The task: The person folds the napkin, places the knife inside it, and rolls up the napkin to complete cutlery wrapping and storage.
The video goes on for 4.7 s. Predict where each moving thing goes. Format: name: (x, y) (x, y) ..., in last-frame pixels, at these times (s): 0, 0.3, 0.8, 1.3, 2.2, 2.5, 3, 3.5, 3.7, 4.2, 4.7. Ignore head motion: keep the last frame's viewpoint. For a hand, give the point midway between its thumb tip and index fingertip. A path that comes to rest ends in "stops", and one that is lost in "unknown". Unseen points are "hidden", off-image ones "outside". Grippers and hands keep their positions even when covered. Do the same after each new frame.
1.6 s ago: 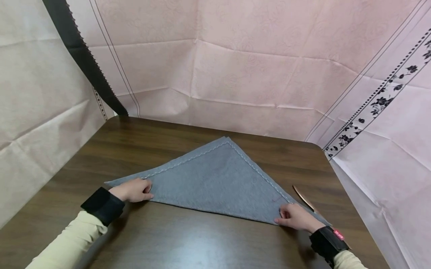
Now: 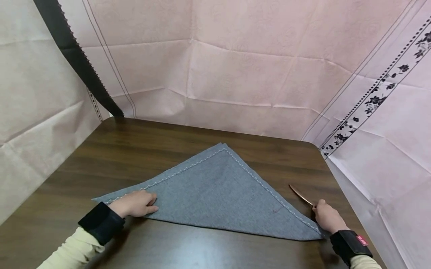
copper-colored table knife: hidden (317, 203) (308, 197) (281, 190) (234, 193) (218, 197) (209, 218) (207, 221) (207, 223) (201, 223) (201, 223)
left hand: (153, 209) (153, 209) (153, 208) (152, 207) (151, 206) (151, 206) (151, 206) (151, 206) (151, 206) (127, 194) (104, 203)

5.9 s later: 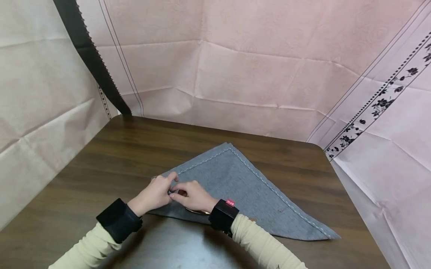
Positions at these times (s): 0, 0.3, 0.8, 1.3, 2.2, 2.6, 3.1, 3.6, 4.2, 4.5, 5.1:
gray cloth napkin with white stitching: (224, 193) (225, 192) (225, 192) (226, 192) (228, 192) (231, 193) (234, 194) stops
left hand: (175, 189) (177, 189) (176, 186) (179, 185) (166, 197) (174, 203) (184, 206) (187, 213) (202, 192) (205, 175) (215, 180)
right hand: (169, 195) (172, 195) (176, 192) (177, 194) (203, 185) (228, 187) (255, 200) (256, 221) (257, 231) (254, 231) (253, 230)

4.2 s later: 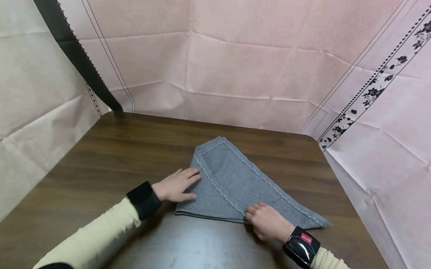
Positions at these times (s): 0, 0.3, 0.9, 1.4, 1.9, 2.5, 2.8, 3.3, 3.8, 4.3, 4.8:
left hand: (196, 187) (199, 170) (208, 175) (247, 220) (252, 222) (252, 225) (252, 225) (293, 204) (285, 191) (259, 173) (227, 168)
right hand: (251, 223) (248, 223) (247, 223) (252, 227) (305, 235) (314, 215) (319, 210) (303, 201) (289, 201) (278, 210) (265, 209)

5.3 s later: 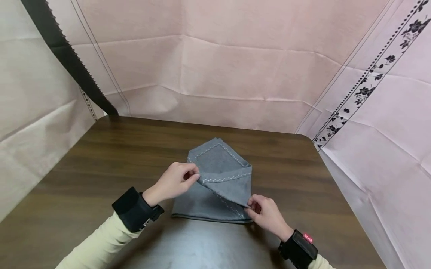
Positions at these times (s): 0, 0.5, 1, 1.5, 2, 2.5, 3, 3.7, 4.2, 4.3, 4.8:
left hand: (197, 178) (174, 201) (169, 208) (169, 209) (179, 205) (183, 215) (186, 209) (187, 209) (184, 204) (185, 203) (186, 196)
right hand: (247, 210) (242, 217) (246, 221) (244, 213) (235, 177) (232, 179) (229, 220) (232, 219) (236, 214) (237, 212) (235, 201)

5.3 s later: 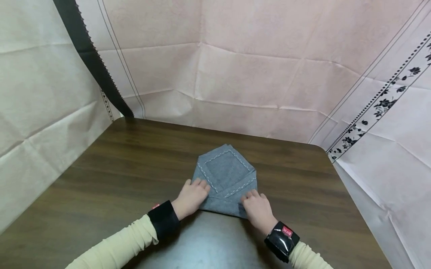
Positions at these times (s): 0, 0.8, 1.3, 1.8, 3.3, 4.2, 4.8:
left hand: (202, 195) (201, 207) (197, 206) (199, 201) (193, 192) (190, 194) (189, 184)
right hand: (245, 206) (243, 212) (245, 211) (251, 213) (254, 199) (253, 205) (255, 197)

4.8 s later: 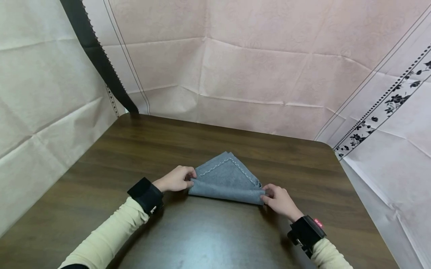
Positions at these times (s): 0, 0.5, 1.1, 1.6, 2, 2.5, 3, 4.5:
gray cloth napkin with white stitching: (226, 181) (227, 180) (226, 180) (227, 184) (227, 188) (226, 191) (226, 190) (227, 183)
left hand: (193, 181) (194, 178) (195, 178) (197, 190) (194, 193) (194, 190) (193, 183) (205, 183)
right hand: (259, 194) (260, 194) (257, 191) (256, 201) (255, 205) (257, 203) (260, 194) (246, 193)

